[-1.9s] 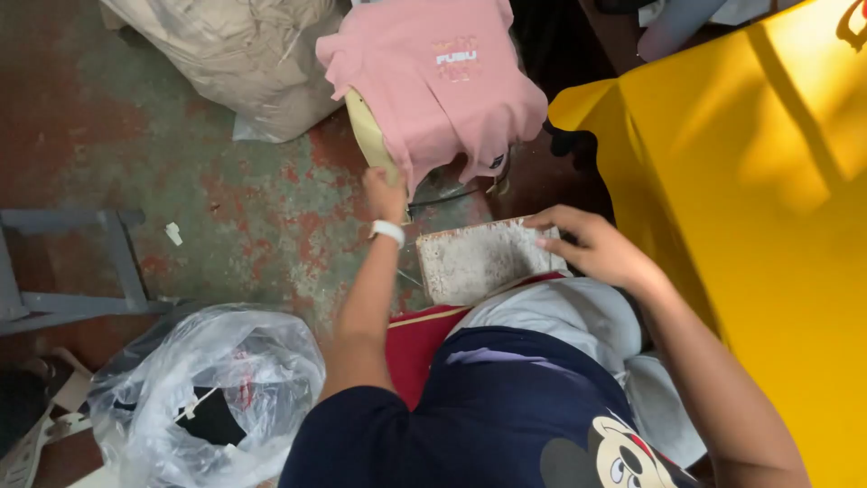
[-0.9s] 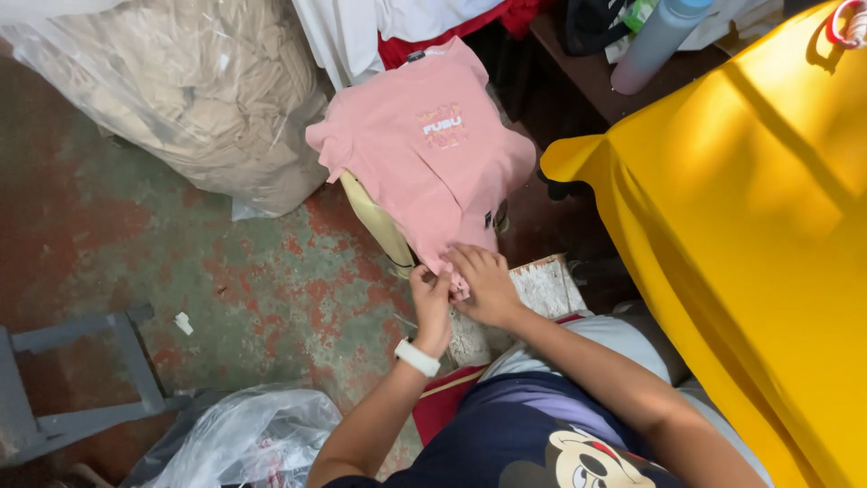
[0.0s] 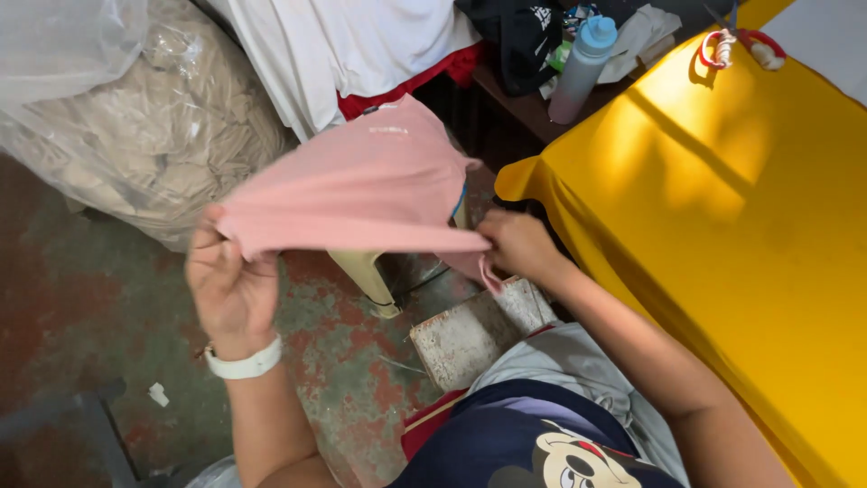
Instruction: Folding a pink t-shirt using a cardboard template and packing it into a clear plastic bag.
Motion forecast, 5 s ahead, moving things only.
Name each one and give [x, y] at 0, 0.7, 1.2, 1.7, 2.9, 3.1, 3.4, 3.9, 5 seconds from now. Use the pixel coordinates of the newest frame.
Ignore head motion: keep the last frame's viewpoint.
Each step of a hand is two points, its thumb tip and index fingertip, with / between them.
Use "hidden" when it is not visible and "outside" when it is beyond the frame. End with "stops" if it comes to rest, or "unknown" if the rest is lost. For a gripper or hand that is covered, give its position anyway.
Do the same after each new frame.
pink t-shirt: [366, 183] [353, 24] [388, 110] [818, 249] outside [851, 334] [859, 302] [840, 306] [803, 303]
left hand: [234, 240]/[217, 209] [120, 50]/[130, 44] outside outside [634, 270]/[614, 249] [615, 293]/[592, 276] [638, 258]/[607, 244] [590, 266]/[580, 261] [753, 130]/[762, 95]
right hand: [487, 254]/[486, 242] [567, 26]/[552, 16] outside outside unknown

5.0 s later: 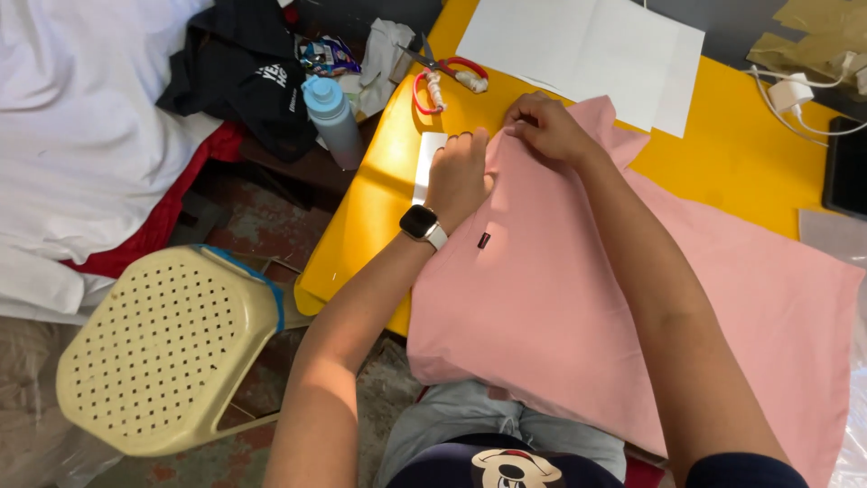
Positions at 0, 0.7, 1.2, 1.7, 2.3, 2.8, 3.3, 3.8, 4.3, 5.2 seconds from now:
pink t-shirt: [610, 291] [609, 274] [611, 277] [611, 278] [606, 279] [598, 287] [598, 278] [605, 272] [616, 277] [639, 306]
white paper hang tags: [428, 163] [428, 163] [428, 163] [428, 163] [428, 163] [428, 163] [428, 163] [428, 163] [428, 163] [409, 219]
left hand: [494, 175]/[482, 147] [505, 182]/[509, 148] [475, 166]/[500, 145] [485, 157]/[475, 146] [480, 157]/[477, 137] [475, 154]/[474, 145] [516, 193]/[508, 147] [517, 183]/[506, 142] [515, 178]/[509, 134] [416, 187]/[412, 158]
right hand: [504, 131]/[508, 128] [580, 99]/[602, 104] [619, 137]/[637, 139] [608, 130]/[620, 138] [494, 140]/[496, 129] [491, 121]/[500, 122] [589, 70]/[596, 82] [599, 142]/[620, 128] [578, 115]/[576, 101] [733, 424]/[745, 380]

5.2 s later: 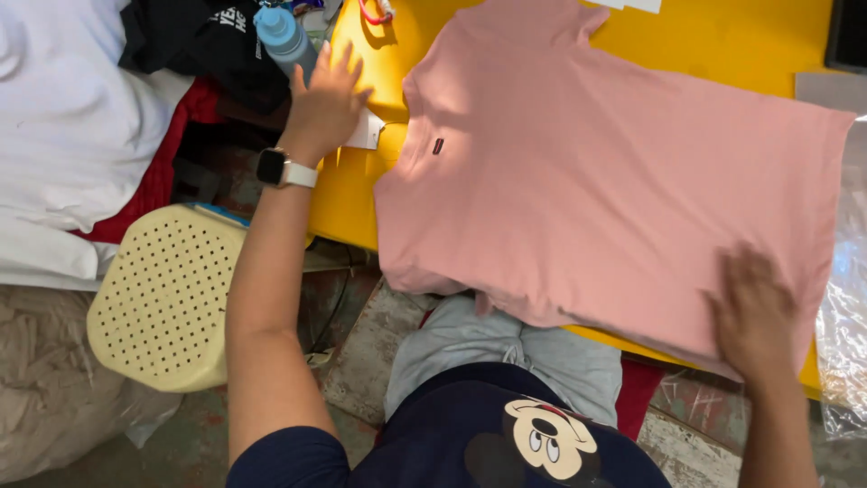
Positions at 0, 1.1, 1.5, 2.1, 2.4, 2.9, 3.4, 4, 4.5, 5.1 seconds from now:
beige cardboard template: hidden outside outside outside outside outside outside outside outside [851, 311]
white paper hang tags: [366, 130] [342, 146] stops
left hand: [368, 95]/[360, 66] [505, 249]/[514, 214] [512, 248]/[516, 212] [515, 248]/[516, 212] [516, 248]/[517, 211] [516, 248]/[517, 211] [514, 248]/[516, 212] [653, 352]/[680, 326] [644, 276]/[633, 244] [638, 304]/[644, 264]
right hand: [703, 294]/[716, 250] outside outside outside outside outside outside outside [746, 359]/[762, 357] outside

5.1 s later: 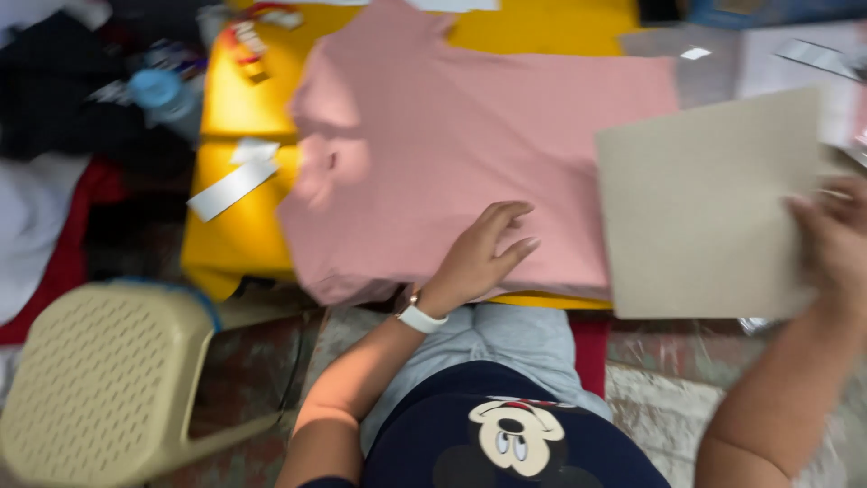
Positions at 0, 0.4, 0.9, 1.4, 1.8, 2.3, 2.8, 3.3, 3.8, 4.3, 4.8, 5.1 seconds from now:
pink t-shirt: [467, 163] [467, 163] [467, 163] [467, 163] [476, 164] [471, 164] [473, 155] [485, 155] [500, 153] [507, 144] [502, 142] [511, 134]
beige cardboard template: [711, 210] [493, 222] [386, 174] [365, 170] [389, 125] stops
left hand: [532, 246]/[531, 212] [405, 256]/[394, 232] [299, 230]/[278, 212] [316, 323]/[304, 315] [387, 310]/[377, 276] [390, 323]/[388, 295] [356, 147]/[360, 157] [353, 134]/[326, 149] [355, 132]/[346, 147] [354, 133]/[350, 146] [351, 138]/[335, 149] [356, 114]/[361, 139]
right hand: [782, 200]/[801, 191] [515, 167]/[520, 148] [384, 119]/[380, 100] [367, 232]/[342, 182] [376, 236]/[345, 193] [378, 232]/[344, 195] [403, 184]/[376, 167] [435, 213]/[401, 196] [596, 294]/[600, 280] [673, 174]/[681, 172] [558, 166]/[552, 136] [428, 136]/[422, 115]

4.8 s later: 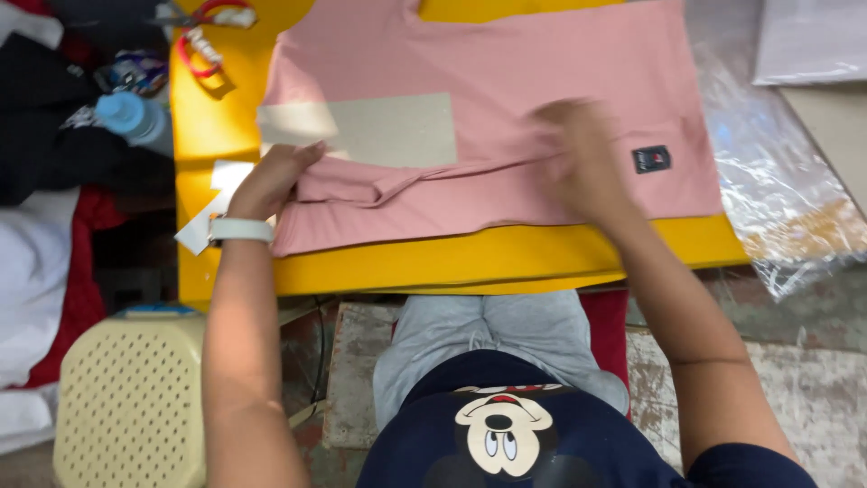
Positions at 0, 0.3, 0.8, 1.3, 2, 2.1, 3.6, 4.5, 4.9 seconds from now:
pink t-shirt: [488, 129] [498, 122] [479, 124] [484, 144] [489, 124] [489, 113] [484, 154] [492, 159] [493, 158]
left hand: [325, 145]/[311, 158] [320, 129]/[334, 148] [316, 141]/[329, 128] [222, 248]/[202, 233] [338, 157]/[327, 118] [346, 164]/[325, 122] [376, 149]/[343, 104] [351, 148]/[353, 116] [353, 165]/[361, 147]
right hand: [550, 155]/[541, 123] [405, 137]/[395, 115] [347, 146]/[333, 150] [334, 148]/[332, 138] [343, 145]/[345, 136] [346, 111]/[341, 119] [340, 258]/[327, 258] [701, 117]/[690, 83] [557, 128]/[538, 82]

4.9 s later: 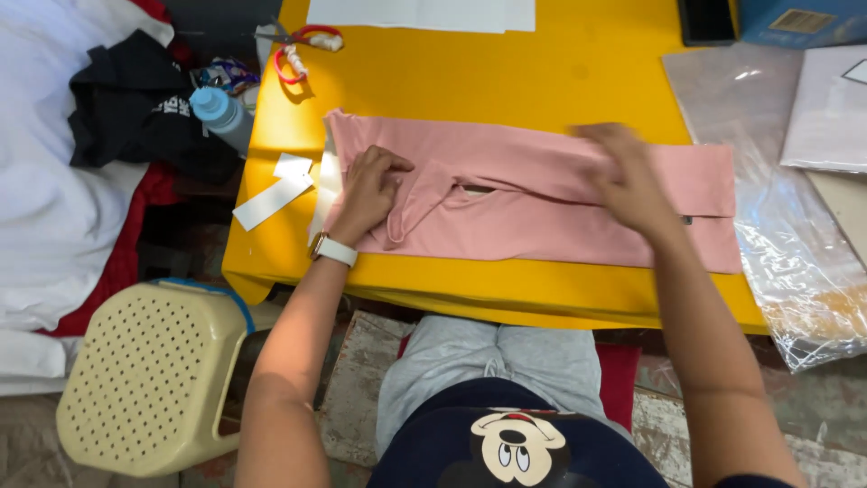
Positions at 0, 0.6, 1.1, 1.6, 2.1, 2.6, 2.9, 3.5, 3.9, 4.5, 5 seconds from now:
left hand: [401, 179]/[411, 165] [391, 168]/[368, 123] [394, 162]/[361, 111] [370, 171]/[358, 127] [325, 91]/[335, 99] [338, 115]/[336, 107] [336, 122]/[340, 103] [334, 128]/[333, 110] [406, 184]/[383, 147] [400, 169]/[383, 136] [409, 163]/[406, 134]
right hand: [592, 173]/[581, 130] [463, 145]/[477, 133] [466, 146]/[480, 136] [381, 164]/[377, 146] [375, 181]/[377, 148] [373, 180]/[376, 148] [373, 181]/[375, 148] [369, 188]/[355, 160] [401, 187]/[378, 160] [776, 173]/[772, 145] [733, 154]/[768, 171]

